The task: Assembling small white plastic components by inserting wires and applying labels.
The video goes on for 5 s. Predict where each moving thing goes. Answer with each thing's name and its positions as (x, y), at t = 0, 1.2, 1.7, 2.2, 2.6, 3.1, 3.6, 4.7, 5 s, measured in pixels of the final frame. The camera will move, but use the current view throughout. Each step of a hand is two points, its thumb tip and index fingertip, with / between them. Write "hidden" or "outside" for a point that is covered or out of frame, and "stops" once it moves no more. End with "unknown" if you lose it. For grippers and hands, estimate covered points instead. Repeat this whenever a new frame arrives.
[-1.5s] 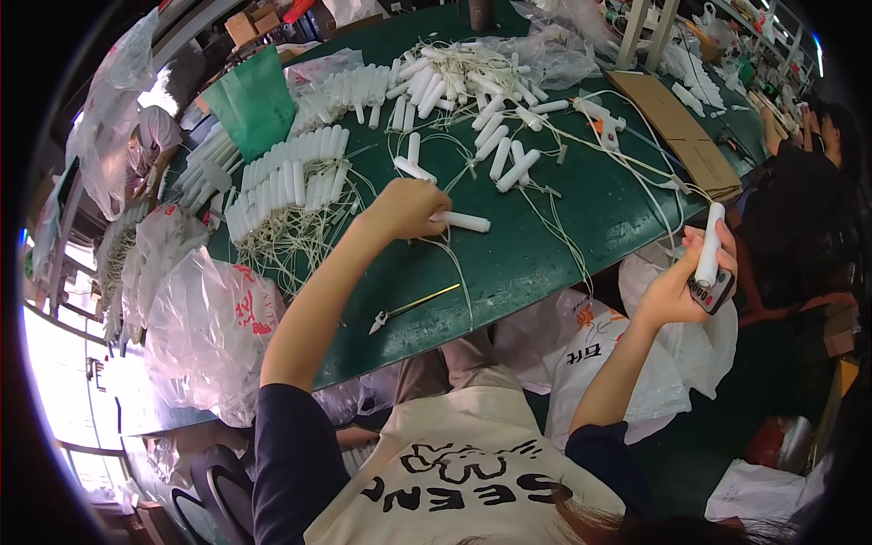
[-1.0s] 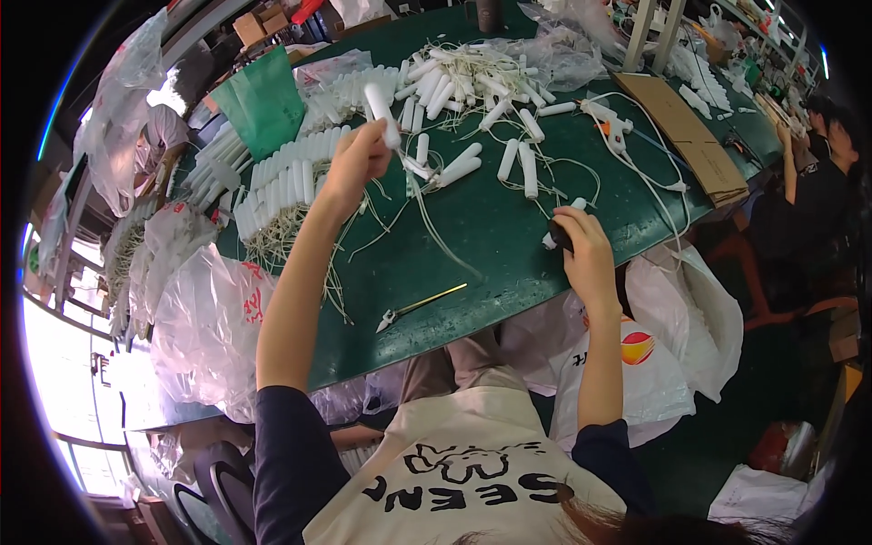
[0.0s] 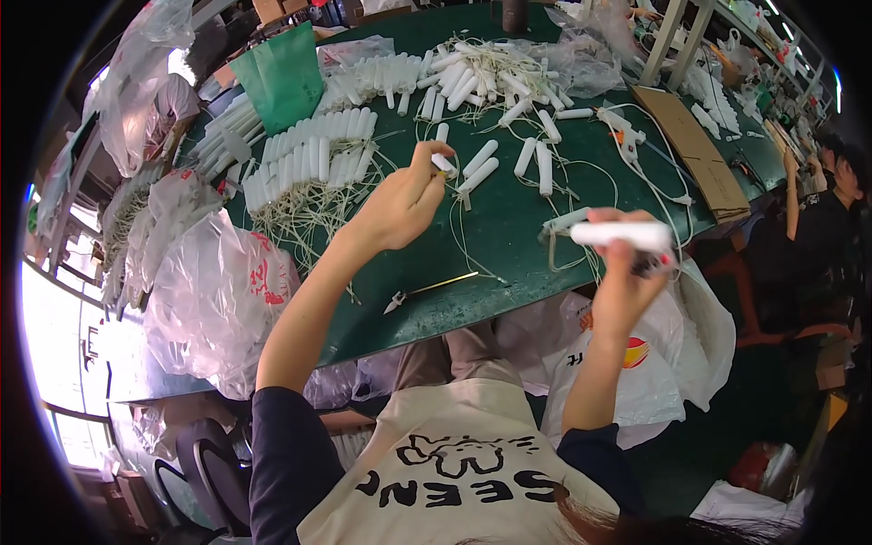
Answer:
small black remote control: (654, 262) (525, 299) (518, 301) (519, 302) (531, 294) (522, 308) (521, 315) (531, 328) (533, 323)
white plastic candle tube with wire: (620, 236) (497, 290) (489, 289) (491, 288) (505, 280) (493, 295) (489, 304) (497, 315) (501, 308)
flame-shaped bulb with brass strip: (425, 289) (425, 289) (425, 289) (425, 289) (441, 292) (460, 295) (454, 310) (459, 326) (464, 320)
yellow battery: hidden hidden (471, 266) (482, 274) (498, 266) hidden hidden hidden hidden
left hand: (442, 183)/(448, 155) (476, 277)/(526, 243) (471, 252)/(519, 219) (482, 266)/(480, 231) (437, 290)/(427, 281) (484, 281)/(487, 280) (481, 298)/(496, 304) (492, 310)/(507, 317) (495, 305)/(513, 308)
right hand: (614, 239)/(621, 216) (483, 311)/(509, 283) (477, 313)/(500, 286) (481, 311)/(505, 287) (490, 303)/(519, 284) (481, 318)/(502, 290) (483, 323)/(502, 297) (488, 334)/(505, 306) (487, 330)/(508, 299)

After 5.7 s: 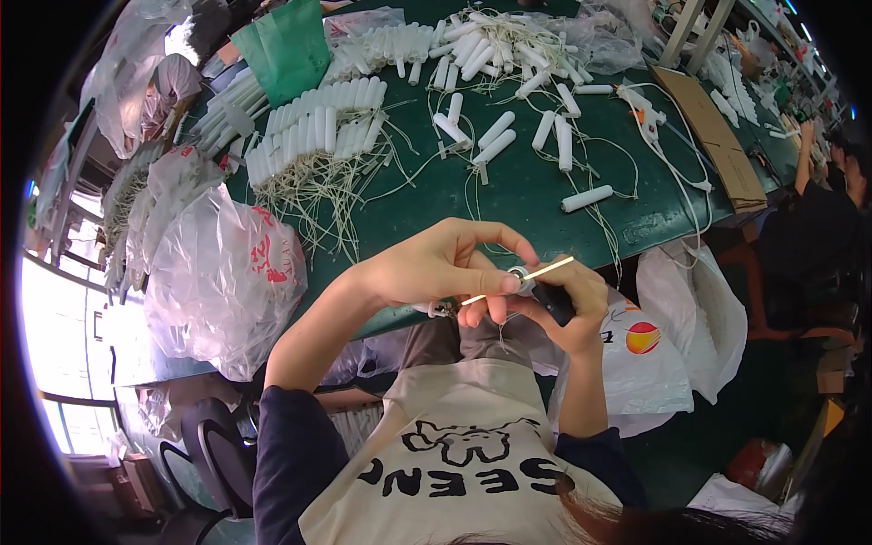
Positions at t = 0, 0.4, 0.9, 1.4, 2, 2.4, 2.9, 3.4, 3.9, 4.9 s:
small black remote control: (553, 301) (550, 316) (547, 310) (552, 302) (539, 336) (527, 344) (547, 300) (546, 299) (543, 301) (540, 322)
white plastic candle tube with wire: (520, 282) (514, 296) (511, 287) (520, 280) (503, 318) (491, 325) (517, 281) (516, 279) (514, 279) (503, 299)
flame-shaped bulb with brass strip: (485, 294) (488, 303) (484, 302) (506, 251) (478, 274) (458, 290) (432, 310) (444, 303) (484, 284) (508, 307)
left hand: (516, 282)/(524, 263) (511, 302)/(532, 294) (512, 295)/(536, 284) (517, 275)/(523, 252) (500, 338)/(516, 314) (491, 342)/(507, 320) (481, 270)/(484, 257) (503, 263)/(495, 269) (505, 273)/(492, 271) (492, 305)/(510, 294)
right hand: (505, 301)/(531, 272) (517, 298)/(530, 280) (521, 294)/(531, 277) (511, 289)/(535, 269) (508, 318)/(517, 294) (503, 326)/(509, 302) (496, 302)/(524, 274) (499, 299)/(525, 270) (501, 295)/(527, 270) (511, 303)/(520, 282)

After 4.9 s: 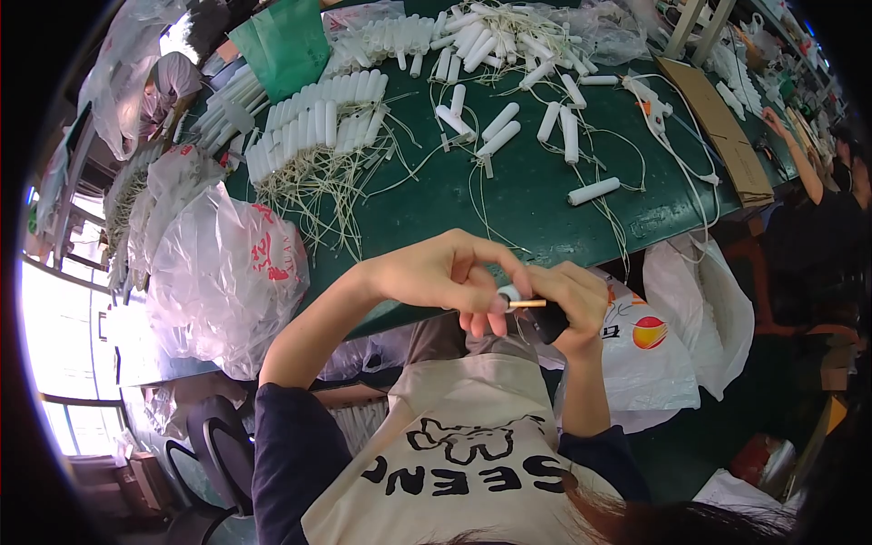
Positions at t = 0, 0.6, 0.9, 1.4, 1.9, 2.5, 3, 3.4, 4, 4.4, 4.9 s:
small black remote control: (548, 319) (541, 348) (540, 347) (540, 334) (538, 261) (559, 246) (555, 218) (567, 182) (532, 229) (519, 247) (512, 255)
white plastic candle tube with wire: (510, 296) (500, 328) (498, 325) (500, 314) (505, 264) (528, 239) (521, 219) (534, 186) (490, 223) (475, 240) (457, 236)
flame-shaped bulb with brass strip: (515, 304) (515, 339) (515, 338) (516, 320) (469, 259) hidden hidden hidden hidden (350, 276) (350, 276)
yellow battery: hidden hidden hidden hidden hidden (534, 211) (520, 177) (506, 190) (482, 214) (463, 216) (442, 219)
left hand: (498, 302)/(517, 290) (489, 341)/(514, 339) (490, 339)/(511, 340) (498, 320)/(521, 321) (497, 231)/(515, 232) (442, 241)/(439, 234) (476, 187)/(498, 203) (466, 183)/(497, 210) (461, 196)/(498, 210) (458, 226)/(487, 246) (427, 202)/(460, 237)
right hand: (518, 299)/(528, 278) (514, 324)/(524, 297) (509, 329)/(519, 298) (510, 317)/(520, 290) (492, 277)/(506, 257) (517, 251)/(524, 231) (509, 227)/(523, 217) (523, 185)/(531, 184) (482, 246)/(506, 219) (466, 267)/(493, 245) (468, 272)/(482, 246)

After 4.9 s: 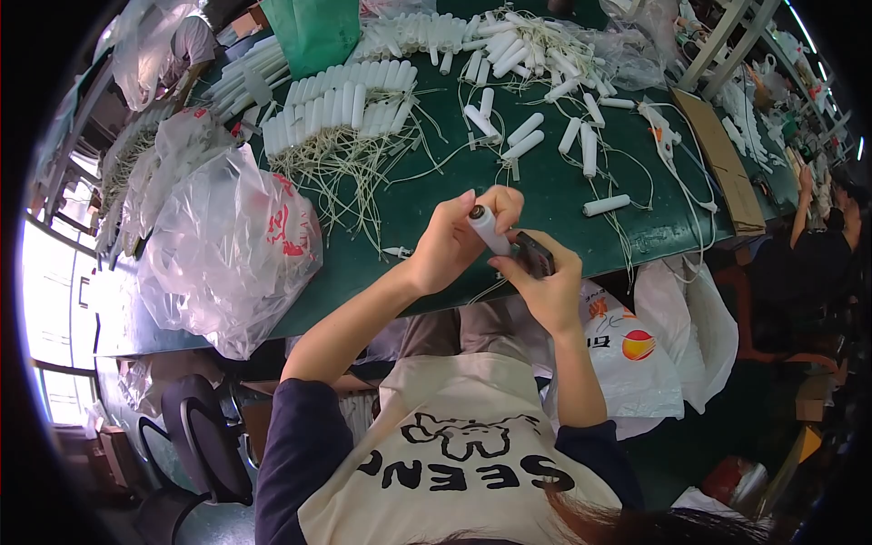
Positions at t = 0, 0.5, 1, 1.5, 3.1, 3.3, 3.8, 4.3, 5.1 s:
small black remote control: (534, 255) (535, 283) (546, 308) (549, 303) (535, 255) (549, 259) (604, 251) (536, 293) (568, 274)
white plastic candle tube with wire: (489, 230) (489, 260) (487, 295) (492, 295) (510, 226) (517, 227) (569, 213) (503, 268) (77, 340)
yellow battery: (477, 213) hidden hidden hidden hidden hidden hidden (457, 272) hidden
left hand: (473, 193)/(495, 231) (486, 251)/(492, 270) (493, 302)/(495, 302) (500, 298)/(496, 301) (492, 188)/(507, 229) (500, 200)/(500, 240) (476, 200)/(490, 223) (493, 293)/(497, 268) (73, 349)/(68, 312)
right hand: (491, 267)/(507, 244) (497, 276)/(510, 258) (514, 294)/(524, 282) (506, 295)/(520, 268) (544, 236)/(540, 217) (548, 241)/(544, 219) (568, 241)/(574, 232) (495, 300)/(496, 285) (550, 265)/(537, 261)

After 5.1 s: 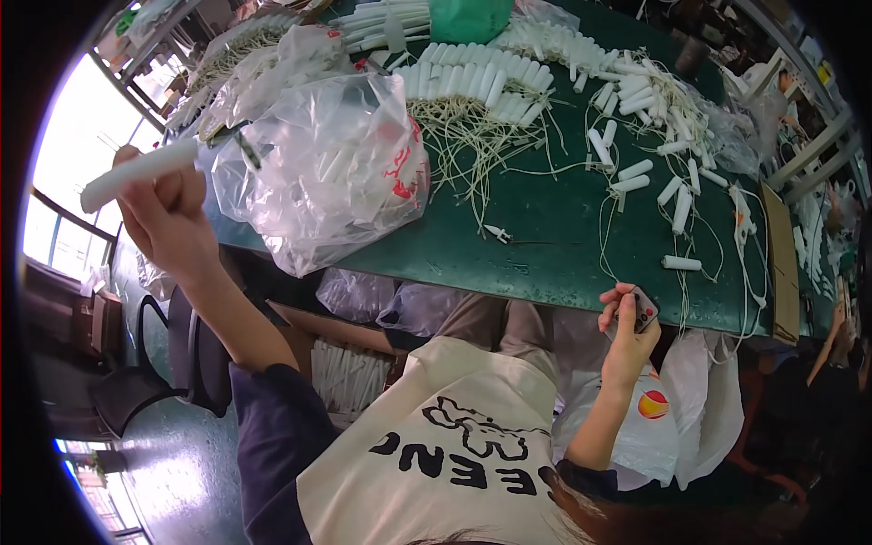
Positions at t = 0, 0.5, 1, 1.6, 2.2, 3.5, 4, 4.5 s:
small black remote control: (640, 309) (646, 312) (639, 309) (664, 299) (656, 310) (656, 382) (615, 345) (601, 337)
white plastic candle tube with wire: (140, 173) (359, 131) hidden hidden hidden hidden hidden hidden
white plastic candle tube with wire: (629, 185) (629, 185) (629, 185) (629, 185) (626, 191) (630, 374) (606, 344) (583, 318)
left hand: (132, 179)/(143, 141) (353, 147)/(355, 130) (347, 149)/(332, 147) (606, 171)/(585, 165) (616, 192)/(609, 181) (634, 292)/(638, 267) (619, 309)/(636, 287) (598, 290)/(638, 274)
right hand: (629, 295)/(618, 288) (632, 296)/(622, 290) (624, 294)/(617, 289) (652, 290)/(654, 273) (645, 296)/(644, 288) (613, 408)/(634, 366) (573, 339)/(602, 319) (562, 333)/(594, 312)

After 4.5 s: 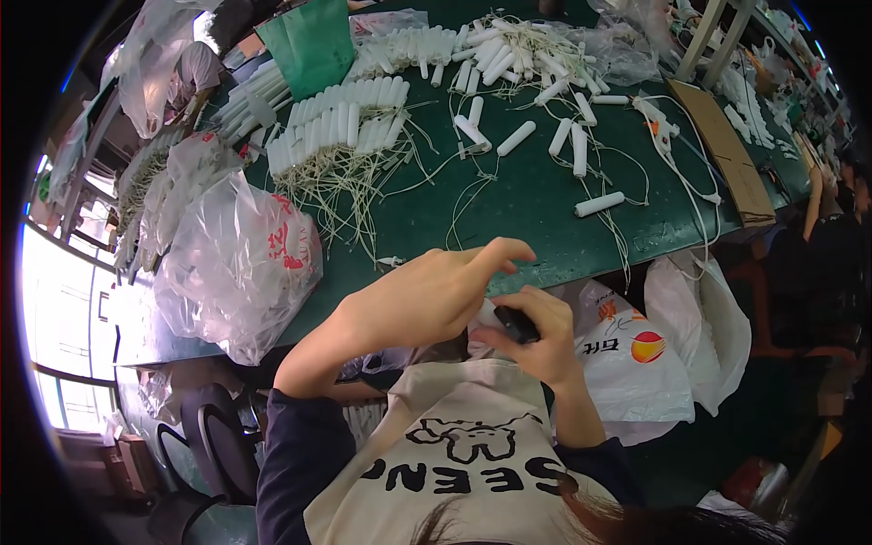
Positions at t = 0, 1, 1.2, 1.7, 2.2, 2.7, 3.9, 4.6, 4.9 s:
small black remote control: (516, 323) (530, 306) (531, 304) (516, 315) (519, 313) (517, 317) (524, 316) (554, 301) (557, 297)
white plastic candle tube with wire: (488, 313) (504, 298) (506, 298) (487, 302) (490, 301) (488, 309) (484, 309) (476, 295) (488, 306)
flame-shaped bulb with brass strip: (394, 262) (405, 248) (407, 246) (455, 319) (487, 294) (459, 316) (463, 312) (460, 283) (475, 293)
left hand: (480, 283)/(517, 248) (415, 253)/(409, 248) (399, 251)/(392, 247) (479, 299)/(474, 292) (478, 292)/(476, 285) (477, 300)/(492, 301) (473, 304)/(494, 307) (461, 277)/(478, 287) (470, 292)/(491, 301)
right hand: (474, 335)/(497, 303) (486, 318)/(507, 293) (484, 318)/(506, 290) (470, 328)/(492, 296) (473, 327)/(499, 295) (476, 324)/(497, 298) (490, 328)/(497, 301) (562, 287)/(551, 304) (564, 281)/(544, 290)

